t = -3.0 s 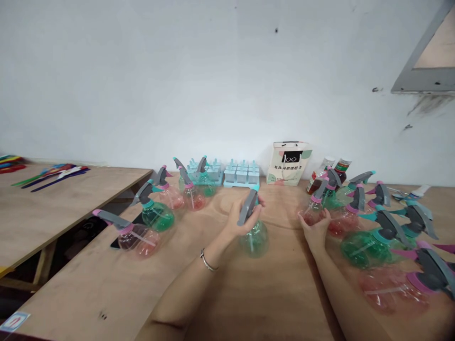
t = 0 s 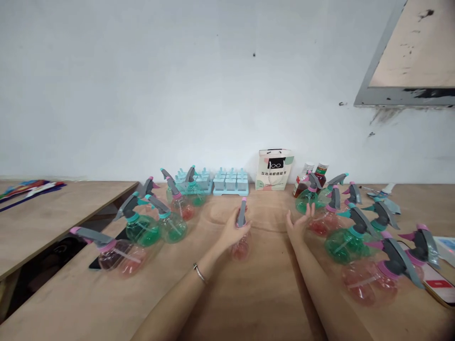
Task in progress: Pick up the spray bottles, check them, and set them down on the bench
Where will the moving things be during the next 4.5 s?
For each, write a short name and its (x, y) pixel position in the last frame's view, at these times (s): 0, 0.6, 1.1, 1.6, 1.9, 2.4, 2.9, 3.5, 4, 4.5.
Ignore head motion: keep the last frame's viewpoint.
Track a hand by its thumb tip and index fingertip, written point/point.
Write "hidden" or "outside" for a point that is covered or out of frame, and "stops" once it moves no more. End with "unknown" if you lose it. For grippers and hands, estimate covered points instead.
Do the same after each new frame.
pink spray bottle with gray handle: (241, 239) (234, 240) (231, 242) (236, 234) (234, 242) (231, 249) (233, 240) (230, 242) (191, 250) (161, 247)
green spray bottle with pink trigger: (308, 198) (306, 192) (301, 192) (273, 211) (272, 212) stops
left hand: (251, 222)/(248, 207) (242, 217)/(241, 195) (233, 211)/(239, 201) (235, 203)/(235, 199) (238, 207)/(239, 211) (250, 214)/(250, 213) (240, 205)/(241, 212) (246, 211)/(246, 211) (201, 224)/(197, 222) (164, 228)/(136, 228)
right hand: (289, 211)/(308, 203) (293, 196)/(318, 196) (290, 199)/(307, 197) (266, 223)/(280, 209) stops

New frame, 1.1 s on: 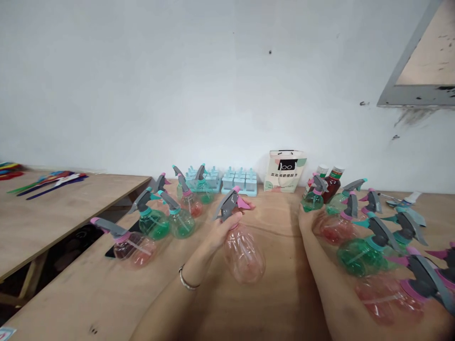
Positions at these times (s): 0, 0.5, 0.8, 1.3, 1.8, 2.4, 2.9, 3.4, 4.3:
pink spray bottle with gray handle: (243, 246) (247, 237) (245, 245) (241, 252) (244, 243) (240, 245) (200, 249) (172, 243) (171, 243)
green spray bottle with pink trigger: (314, 196) (282, 214) (282, 215) (282, 215) (282, 215) (281, 216) (281, 215) (280, 216) (267, 223)
left hand: (243, 212)/(249, 202) (245, 204)/(245, 200) (248, 208)/(248, 212) (260, 216)/(260, 215) (250, 207)/(250, 213) (256, 213)/(255, 212) (210, 222)/(206, 220) (174, 223)/(148, 222) (260, 222)/(240, 201)
right hand: (301, 202)/(319, 201) (274, 225)/(289, 212) (274, 227)/(289, 212) (274, 227)/(289, 212) (274, 227)/(288, 212) (274, 227)/(288, 212) (274, 227)/(288, 212) (273, 227)/(287, 212) (265, 237)/(273, 218)

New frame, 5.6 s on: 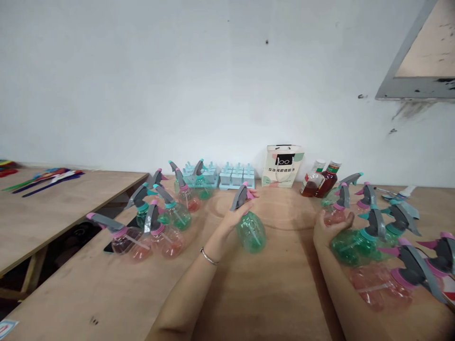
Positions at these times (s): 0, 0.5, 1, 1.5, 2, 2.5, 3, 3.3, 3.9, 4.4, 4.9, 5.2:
green spray bottle with pink trigger: (250, 226) (241, 227) (241, 227) (244, 225) (240, 230) (231, 212) (221, 191) (220, 185) stops
pink spray bottle with gray handle: (336, 211) (294, 209) (290, 210) (284, 210) (283, 210) (283, 211) (283, 212) (283, 212) (269, 216) (262, 226) (255, 237) (253, 234)
left hand: (255, 200)/(255, 194) (241, 189)/(242, 196) (243, 189)/(244, 198) (245, 190)/(246, 192) (261, 212)/(261, 203) (239, 192)/(235, 188) (229, 199)/(211, 191) (228, 191)/(211, 185) (269, 215)/(249, 190) (263, 217)/(261, 199) (264, 223)/(263, 208) (259, 220)/(261, 207)
right hand: (321, 211)/(351, 211) (288, 214)/(302, 204) (286, 216)/(297, 205) (281, 218)/(291, 206) (280, 219)/(289, 206) (280, 219)/(289, 207) (280, 219)/(289, 206) (279, 220)/(288, 207) (281, 225)/(280, 211) (269, 242)/(268, 217) (271, 243)/(269, 222) (342, 217)/(371, 208)

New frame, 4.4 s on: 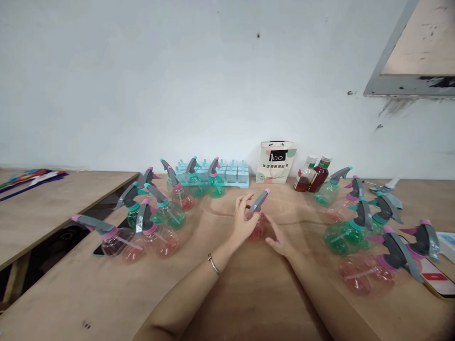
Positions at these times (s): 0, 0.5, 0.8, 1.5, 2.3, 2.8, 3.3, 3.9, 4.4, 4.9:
pink spray bottle with gray handle: (257, 222) (250, 232) (247, 230) (247, 230) (233, 226) (233, 225) (234, 226) (234, 219) (232, 220) (202, 203)
green spray bottle with teal trigger: (347, 232) (347, 232) (347, 232) (348, 231) (302, 217) (290, 217) (282, 219) (281, 222) stops
left hand: (257, 212)/(255, 195) (258, 218)/(257, 204) (254, 216)/(255, 202) (258, 216)/(257, 205) (235, 195)/(239, 194) (233, 195)/(233, 198) (239, 198)/(238, 200) (236, 199)/(236, 199) (235, 198)/(237, 198) (208, 187)/(201, 182)
right hand: (263, 236)/(262, 213) (265, 237)/(264, 217) (332, 209)/(359, 200) (347, 209)/(370, 199) (300, 216)/(310, 209) (287, 217)/(295, 212) (279, 222)/(287, 215) stops

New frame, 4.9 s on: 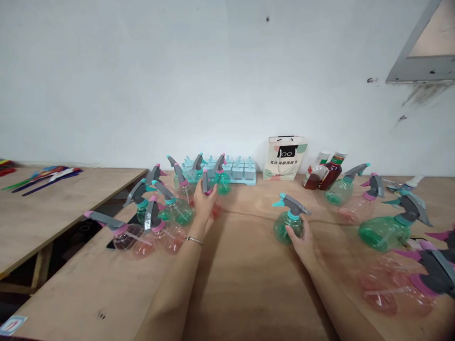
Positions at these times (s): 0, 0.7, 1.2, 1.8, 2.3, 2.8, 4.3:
green spray bottle with teal trigger: (289, 223) (278, 220) (265, 230) (260, 231) (241, 225) (238, 231) (205, 216)
pink spray bottle with gray handle: (400, 288) (400, 288) (400, 288) (330, 249) (277, 216) stops
left hand: (216, 184)/(209, 179) (260, 209)/(239, 184) (285, 224)/(261, 182) (266, 215)/(270, 204) (250, 191)/(247, 199) (259, 201)/(255, 202) (212, 194)/(202, 189)
right hand: (287, 225)/(295, 215) (275, 234)/(284, 213) unknown

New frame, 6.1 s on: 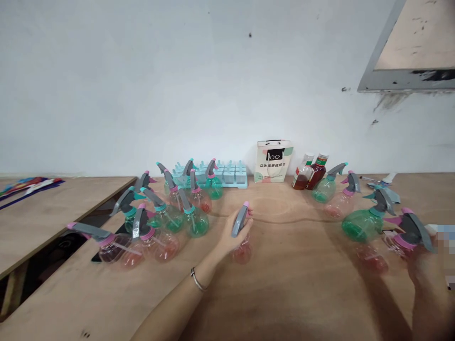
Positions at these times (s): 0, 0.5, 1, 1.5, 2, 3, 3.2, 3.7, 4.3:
pink spray bottle with gray handle: (241, 243) (239, 241) (226, 228) (230, 223) (238, 223) (219, 245) (196, 250) (184, 243) (185, 243)
green spray bottle with teal trigger: (365, 221) (316, 217) (288, 214) (285, 215) (285, 214) (286, 214) (285, 215) (284, 215) (263, 222)
pink spray bottle with gray handle: (384, 250) (337, 254) (307, 256) (303, 259) stops
pink spray bottle with gray handle: (342, 200) (342, 200) (330, 202) stops
left hand: (253, 220)/(251, 213) (251, 219)/(249, 214) (237, 201)/(236, 204) (236, 194)/(235, 199) (249, 205)/(248, 207) (233, 222)/(233, 223) (202, 222)/(200, 223) (189, 226)/(164, 216) (272, 222)/(252, 192)

